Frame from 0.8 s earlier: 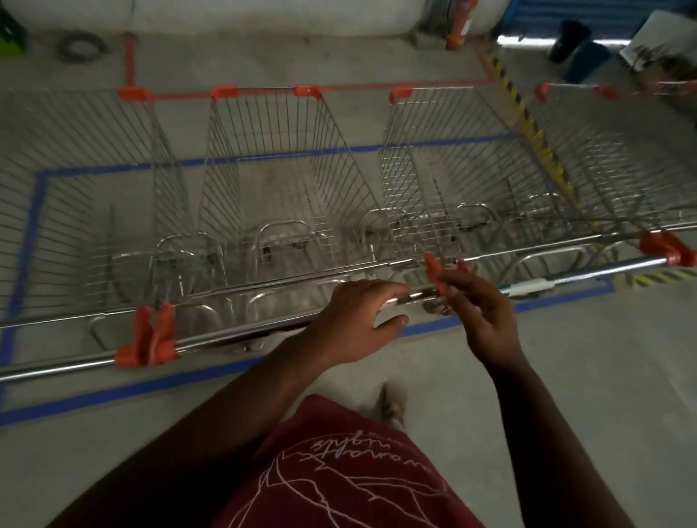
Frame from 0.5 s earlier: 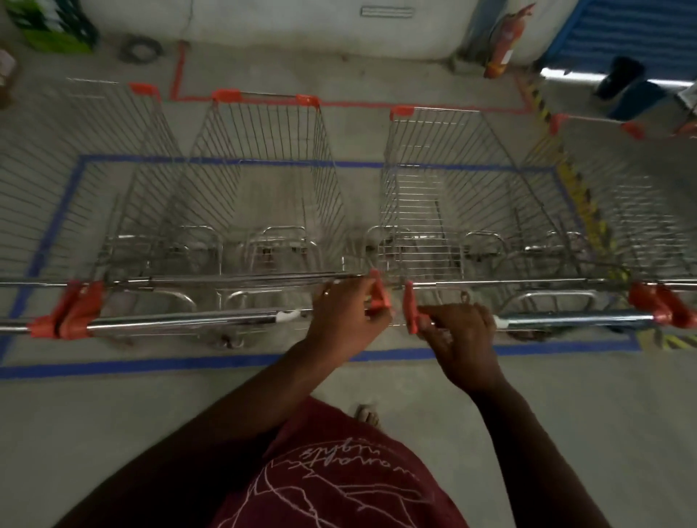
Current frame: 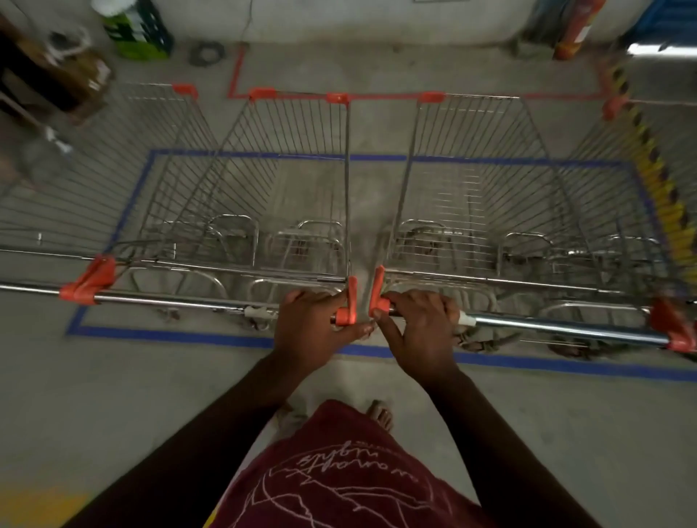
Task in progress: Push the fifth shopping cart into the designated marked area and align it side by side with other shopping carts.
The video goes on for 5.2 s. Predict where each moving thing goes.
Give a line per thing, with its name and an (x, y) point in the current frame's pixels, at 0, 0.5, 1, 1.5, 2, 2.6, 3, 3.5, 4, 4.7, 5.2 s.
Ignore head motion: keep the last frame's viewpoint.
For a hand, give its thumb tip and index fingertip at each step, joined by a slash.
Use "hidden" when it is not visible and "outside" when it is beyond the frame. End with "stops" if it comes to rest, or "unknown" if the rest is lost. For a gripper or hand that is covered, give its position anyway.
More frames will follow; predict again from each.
wire shopping cart with orange corners: (267, 201) (273, 198) (269, 199) (270, 200) (273, 205) (254, 201) (252, 181) stops
wire shopping cart with orange corners: (485, 207) (488, 205) (488, 207) (488, 208) (490, 210) (489, 204) (483, 209) (483, 209) (497, 213) (510, 205) (526, 206)
wire shopping cart with orange corners: (648, 207) (648, 207) (648, 207) (648, 207) (648, 207) (648, 207) (648, 207) (648, 207) outside outside outside
left hand: (373, 323)/(356, 290) (374, 324)/(355, 292) (375, 315)/(353, 285) (374, 323)/(353, 284) (375, 322)/(352, 287) (372, 317)/(354, 274) (464, 339)/(463, 308) outside/(695, 354) outside outside/(669, 310) outside/(676, 312)
right hand: (379, 308)/(386, 301) (385, 313)/(391, 307) (392, 320)/(399, 313) (392, 318)/(398, 311) (393, 320)/(401, 307) (398, 323)/(410, 297) (489, 344)/(496, 321) outside outside outside outside

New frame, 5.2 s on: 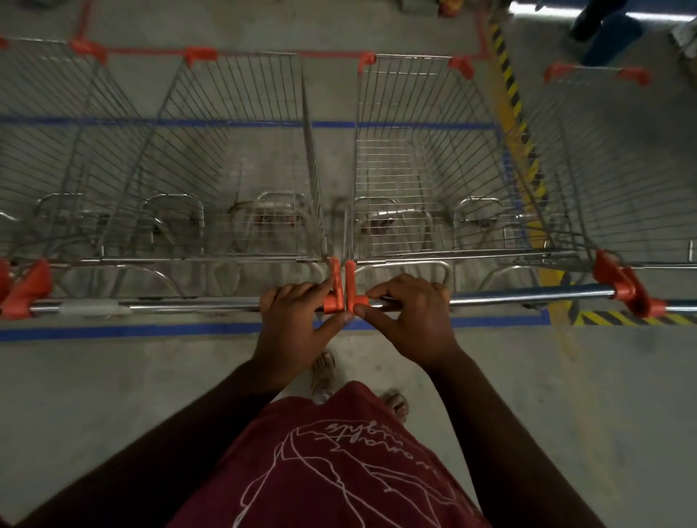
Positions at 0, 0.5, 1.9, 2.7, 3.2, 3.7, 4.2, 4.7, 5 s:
wire shopping cart with orange corners: (218, 176) (229, 182) (406, 168) stops
wire shopping cart with orange corners: (441, 174) (466, 190) (604, 163) (609, 180) (606, 178) (601, 177) stops
wire shopping cart with orange corners: (632, 180) (632, 180) (633, 195) (611, 179) (603, 177) stops
left hand: (349, 313)/(331, 279) (352, 309)/(337, 280) (632, 289)/(630, 263) (662, 300)/(609, 254) (652, 298)/(609, 254) (642, 301)/(607, 254) (632, 304)/(608, 255) stops
right hand: (359, 306)/(371, 295) (402, 303)/(416, 297) (646, 314)/(644, 283) (654, 299)/(635, 286) (636, 298)/(625, 283) (660, 296)/(642, 284) (656, 295)/(640, 284) (647, 296)/(636, 286) (646, 298)/(635, 288)

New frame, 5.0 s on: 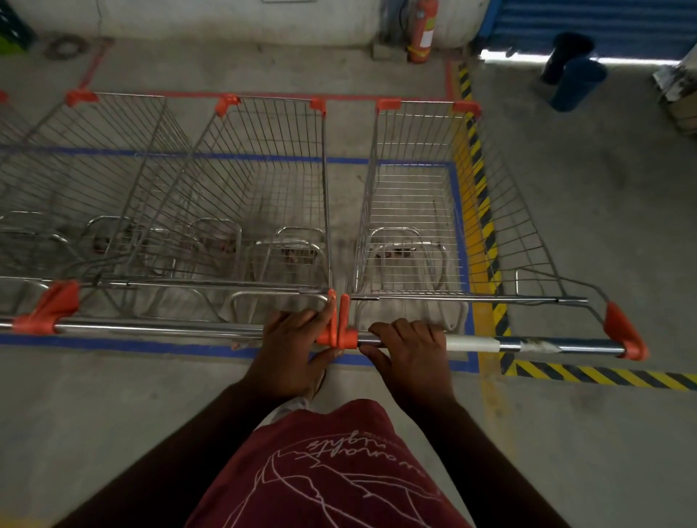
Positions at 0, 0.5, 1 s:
left hand: (339, 348)/(328, 297) (339, 348)/(329, 302) (329, 327)/(331, 302)
right hand: (368, 343)/(378, 333) (366, 342)/(373, 328) (373, 322)/(373, 302)

